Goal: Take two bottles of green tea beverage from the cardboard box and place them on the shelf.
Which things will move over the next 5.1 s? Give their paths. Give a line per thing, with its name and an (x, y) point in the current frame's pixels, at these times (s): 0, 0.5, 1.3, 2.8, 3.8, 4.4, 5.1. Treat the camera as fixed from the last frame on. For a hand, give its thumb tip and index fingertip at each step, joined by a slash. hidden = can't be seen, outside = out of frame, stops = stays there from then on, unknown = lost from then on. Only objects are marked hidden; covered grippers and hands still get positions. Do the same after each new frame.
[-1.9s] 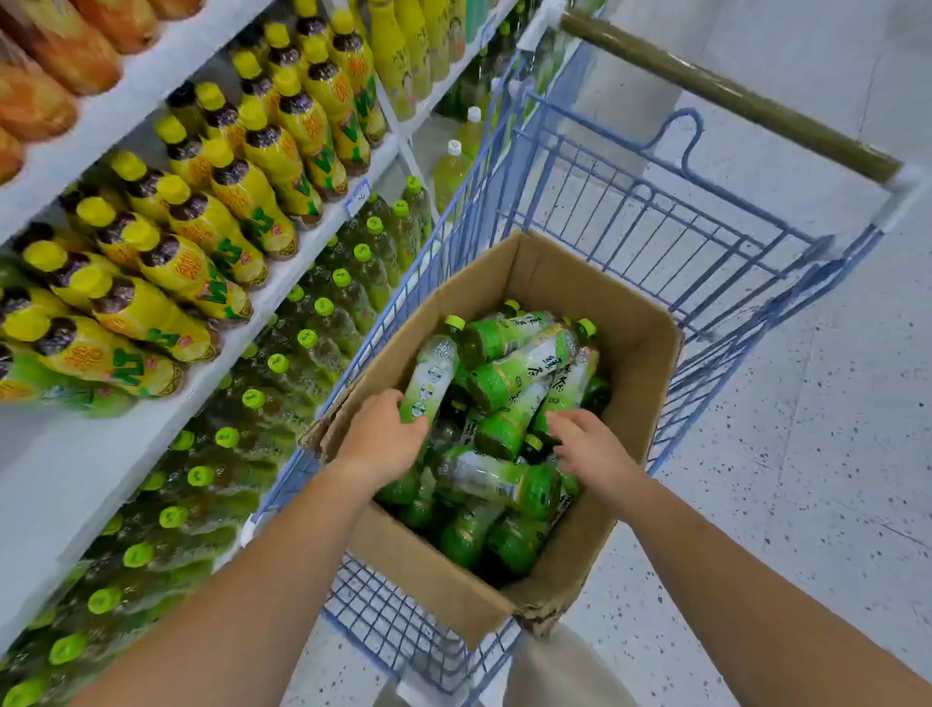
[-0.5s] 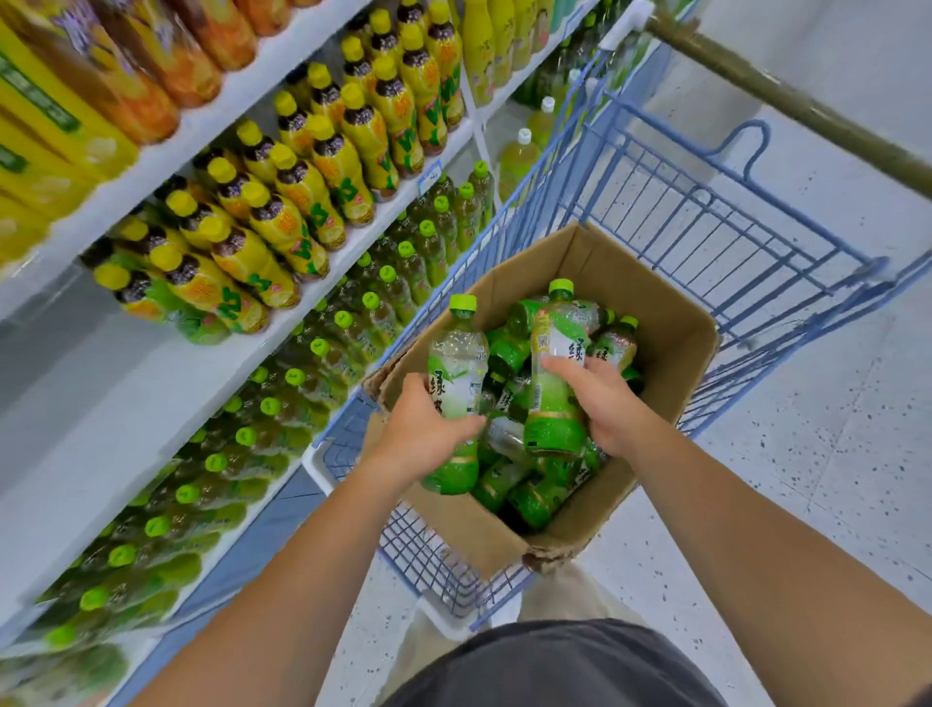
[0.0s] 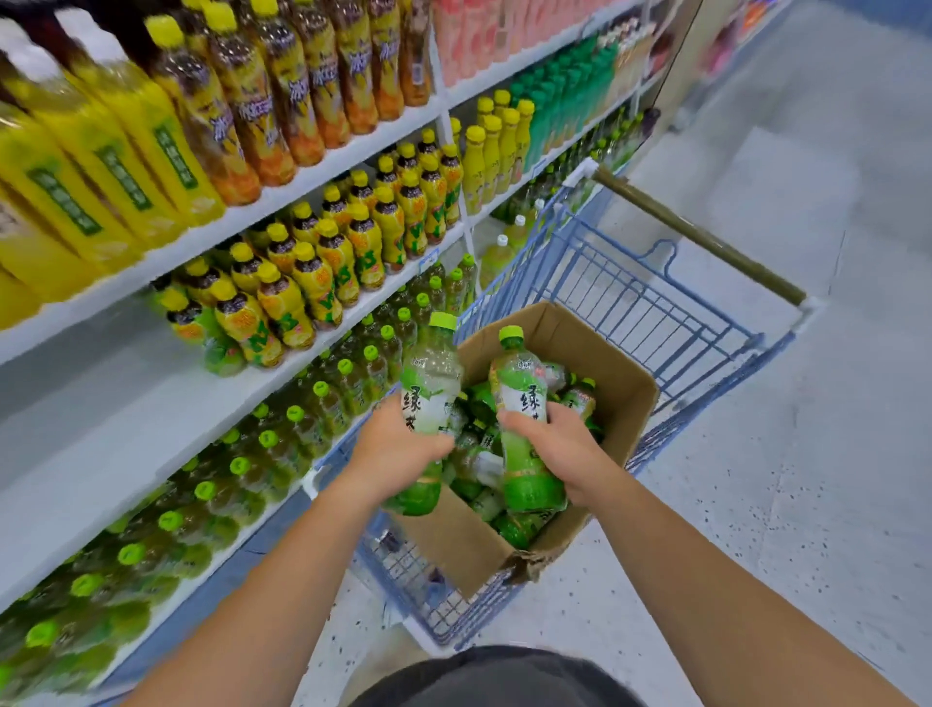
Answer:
green tea bottle: (428, 415) (253, 593) outside outside outside outside outside
green tea bottle: (524, 420) (404, 511) outside outside outside outside outside
left hand: (445, 445)/(433, 418) (327, 553)/(293, 520) outside outside outside outside outside
right hand: (496, 416)/(502, 419) (363, 521)/(376, 492) outside (12, 531)/outside outside outside outside

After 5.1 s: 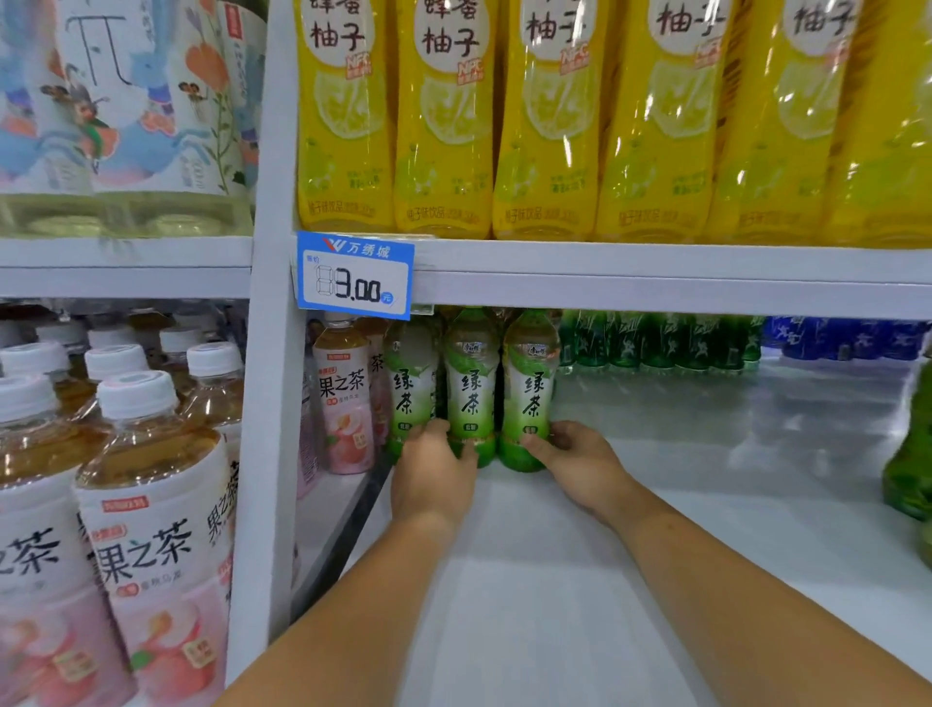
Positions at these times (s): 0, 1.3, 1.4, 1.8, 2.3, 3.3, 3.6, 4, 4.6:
green tea bottle: (470, 388) (499, 381) stops
green tea bottle: (529, 391) (570, 374) stops
left hand: (469, 440)/(455, 434) (548, 648)/(523, 643) (576, 683)/(539, 676) unknown
right hand: (524, 435)/(529, 432) (728, 669)/(694, 633) outside/(730, 666) unknown

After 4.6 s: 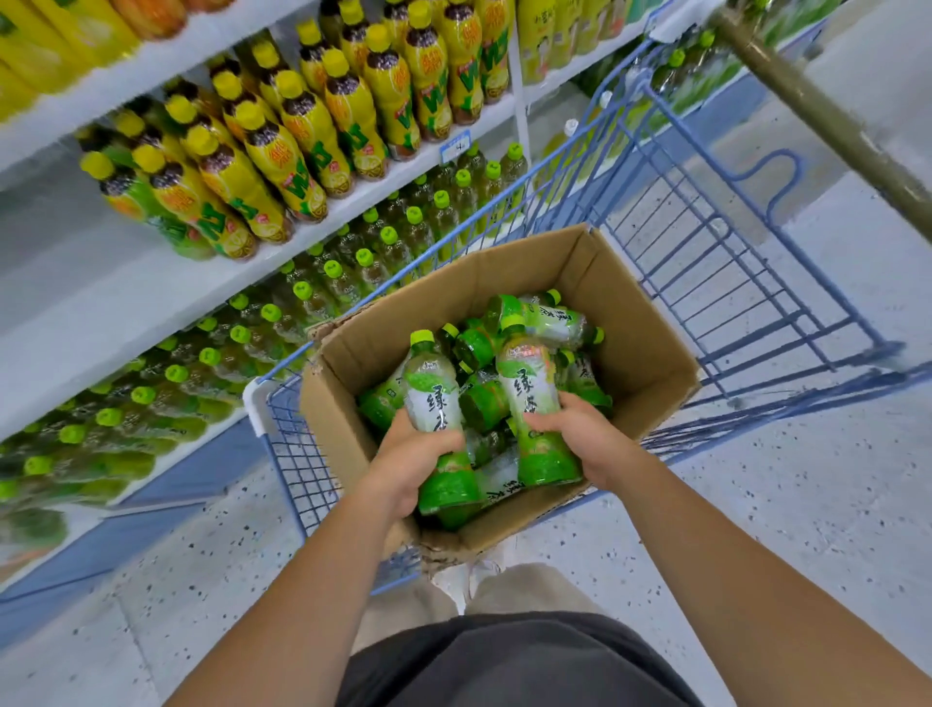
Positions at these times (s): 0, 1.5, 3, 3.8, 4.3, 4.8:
green tea bottle: (437, 423) outside outside outside outside outside
green tea bottle: (533, 404) outside outside outside outside outside
left hand: (465, 449)/(455, 417) outside outside (16, 312)/outside (4, 258)/outside (2, 254)/outside
right hand: (519, 419)/(520, 404) outside (2, 316)/(10, 268) (57, 298)/(42, 273) (44, 246)/(43, 225) (24, 237)/(26, 214)

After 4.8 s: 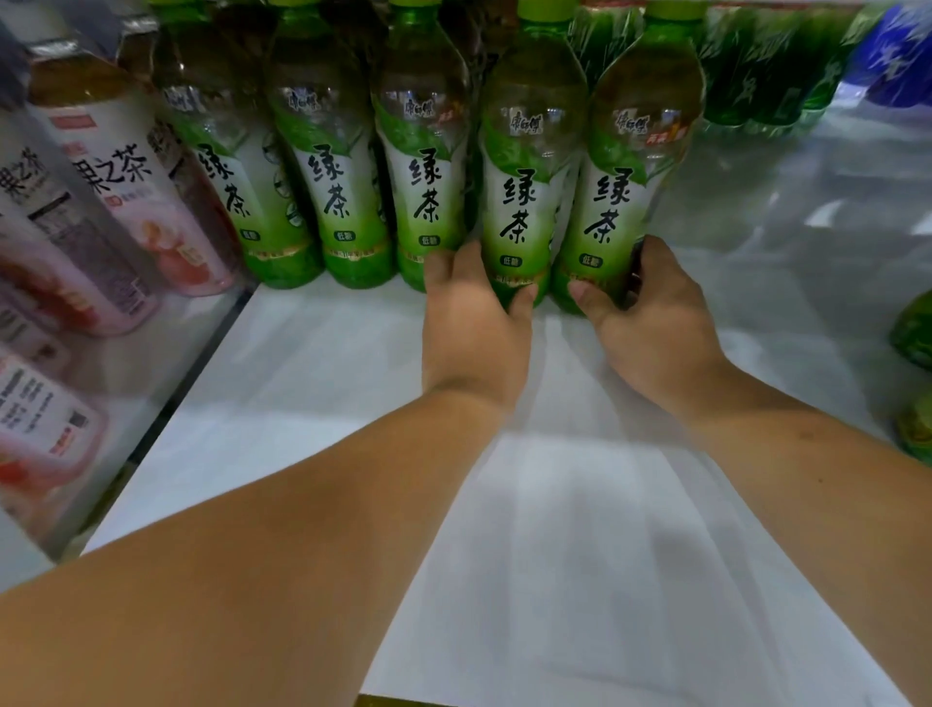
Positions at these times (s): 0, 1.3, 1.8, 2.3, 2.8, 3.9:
green tea bottle: (524, 168) (519, 174) (511, 204) (511, 247) stops
green tea bottle: (623, 168) (615, 177) (606, 214) (595, 256) stops
left hand: (531, 287)/(486, 244) (527, 272)/(498, 271) (499, 286)/(485, 278) (462, 443)/(452, 433) unknown
right hand: (573, 283)/(602, 254) (579, 272)/(600, 244) (596, 295)/(611, 279) (662, 482)/(656, 459) unknown

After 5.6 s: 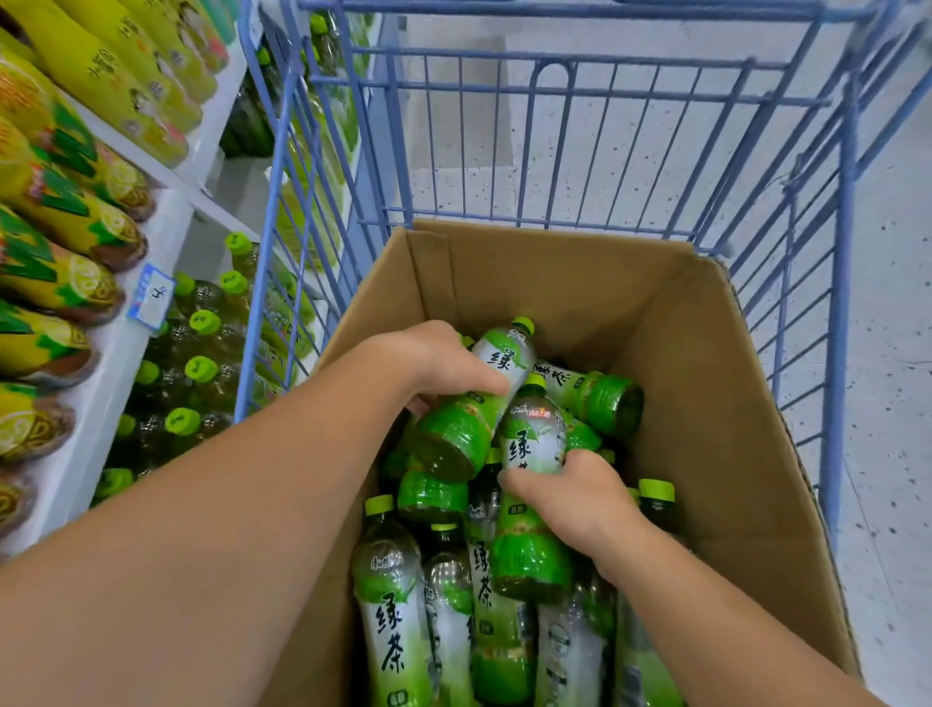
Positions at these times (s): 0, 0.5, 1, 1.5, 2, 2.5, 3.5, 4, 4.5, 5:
green tea bottle: (475, 398) (444, 443) (384, 698) hidden hidden hidden hidden hidden hidden outside
green tea bottle: (532, 488) (554, 485) (624, 644) hidden hidden hidden hidden outside outside outside
left hand: (511, 391)/(471, 386) (480, 449)/(446, 430) (461, 674)/(471, 633) unknown
right hand: (499, 473)/(526, 493) (527, 484)/(536, 488) (551, 619)/(579, 571) unknown

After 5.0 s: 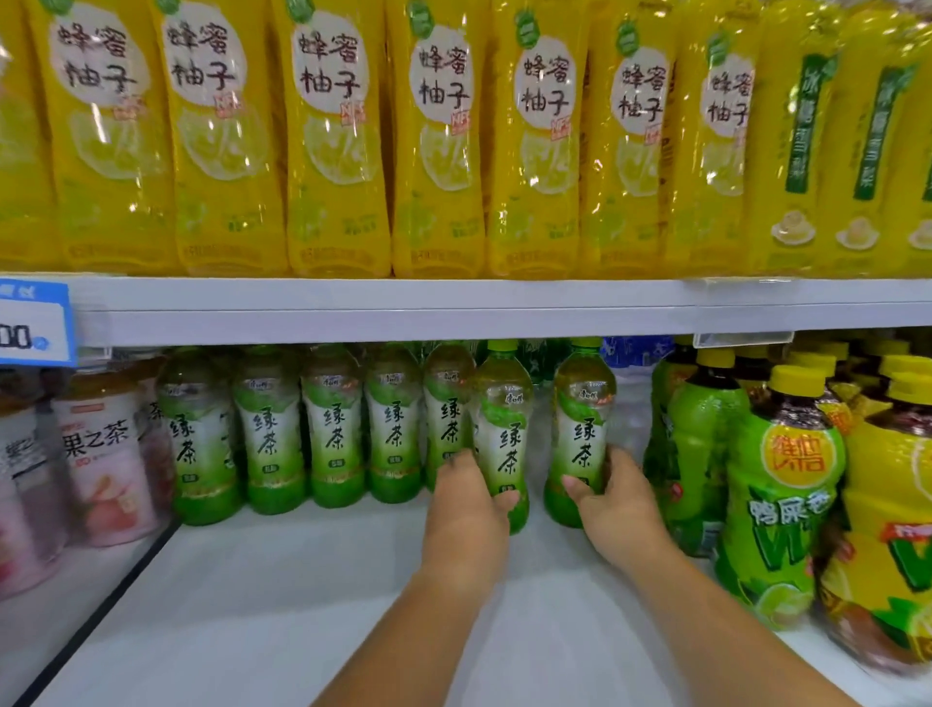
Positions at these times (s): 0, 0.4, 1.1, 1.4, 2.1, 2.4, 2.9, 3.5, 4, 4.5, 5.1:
green tea bottle: (501, 434) (505, 421) (509, 411) (509, 410) (510, 413) (515, 434) stops
green tea bottle: (580, 433) (572, 419) (562, 410) (561, 409) (562, 412) (571, 433) stops
left hand: (510, 487)/(485, 459) (514, 460)/(479, 433) (518, 455)/(491, 456) (517, 454)/(491, 459) (511, 468)/(500, 471) (523, 480)/(513, 478) (485, 549)/(466, 529) outside unknown
right hand: (562, 479)/(581, 456) (563, 460)/(575, 439) (551, 455)/(557, 433) (553, 454)/(560, 435) (547, 458)/(558, 441) (559, 461)/(588, 444) (582, 529)/(582, 528) outside unknown

